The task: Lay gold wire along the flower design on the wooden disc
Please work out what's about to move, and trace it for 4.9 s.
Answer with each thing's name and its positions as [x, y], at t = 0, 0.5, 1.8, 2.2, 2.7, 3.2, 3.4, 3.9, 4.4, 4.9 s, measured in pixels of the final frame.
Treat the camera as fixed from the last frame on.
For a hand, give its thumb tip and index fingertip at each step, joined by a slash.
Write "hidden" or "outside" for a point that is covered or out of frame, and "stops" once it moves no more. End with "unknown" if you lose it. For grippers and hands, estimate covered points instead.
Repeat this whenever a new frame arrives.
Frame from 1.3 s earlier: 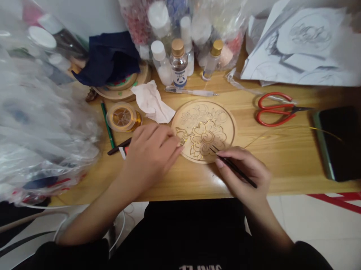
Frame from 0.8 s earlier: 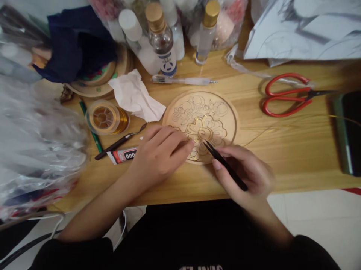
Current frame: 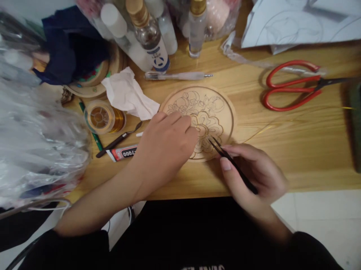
black tweezers: [233, 164] [240, 166] [235, 165] [229, 165] [210, 160] [208, 158] stops
left hand: [190, 135]/[186, 143] [192, 133]/[188, 145] [189, 137]/[188, 142] [185, 139]/[184, 140] [185, 145]/[185, 146] stops
right hand: [221, 164]/[224, 148] [224, 164]/[227, 152] [221, 162]/[225, 149] [214, 162]/[220, 150] [202, 160]/[201, 153] [201, 159]/[200, 151] [202, 158]/[200, 150] [201, 159]/[198, 151] [201, 156]/[198, 148] [200, 156]/[195, 147]

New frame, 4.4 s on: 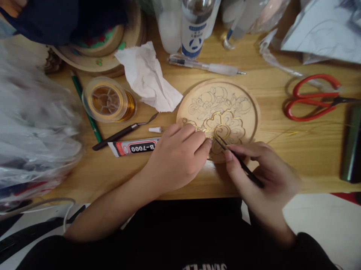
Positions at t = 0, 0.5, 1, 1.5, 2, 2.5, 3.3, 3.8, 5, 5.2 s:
black tweezers: [239, 161] [238, 161] [236, 162] [239, 162] [240, 161] [263, 151] [261, 149] [263, 151] [265, 148] [265, 147]
left hand: [209, 145]/[203, 148] [208, 145]/[202, 149] [207, 145]/[202, 149] [208, 145]/[202, 148] [209, 145]/[203, 148] [211, 147]/[211, 141] [207, 143]/[215, 134] [210, 148]/[213, 143] [210, 152]/[216, 139] [211, 146]/[223, 137]
right hand: [225, 158]/[228, 150] [225, 158]/[226, 149] [223, 159]/[225, 152] [225, 157]/[226, 149] [225, 157]/[227, 149] [252, 148]/[257, 142] [249, 146]/[258, 139] [251, 147]/[259, 140] [252, 144]/[257, 140] [255, 144]/[258, 141]

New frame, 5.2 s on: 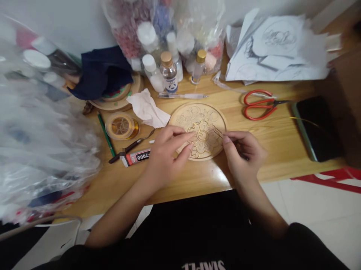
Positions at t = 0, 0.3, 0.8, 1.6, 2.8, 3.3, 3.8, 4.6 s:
black tweezers: [230, 140] [233, 142] [235, 144] [233, 143] [235, 147] [239, 149] [259, 137] [234, 129]
left hand: [191, 143]/[198, 136] [189, 140]/[191, 141] [190, 150]/[182, 152] [208, 193]/[193, 176] unknown
right hand: [223, 139]/[223, 136] [226, 139]/[226, 138] [228, 140]/[227, 139] [227, 139]/[226, 138] [231, 143]/[228, 141] [235, 142]/[232, 140] [241, 135]/[245, 125] [217, 139]/[213, 123]

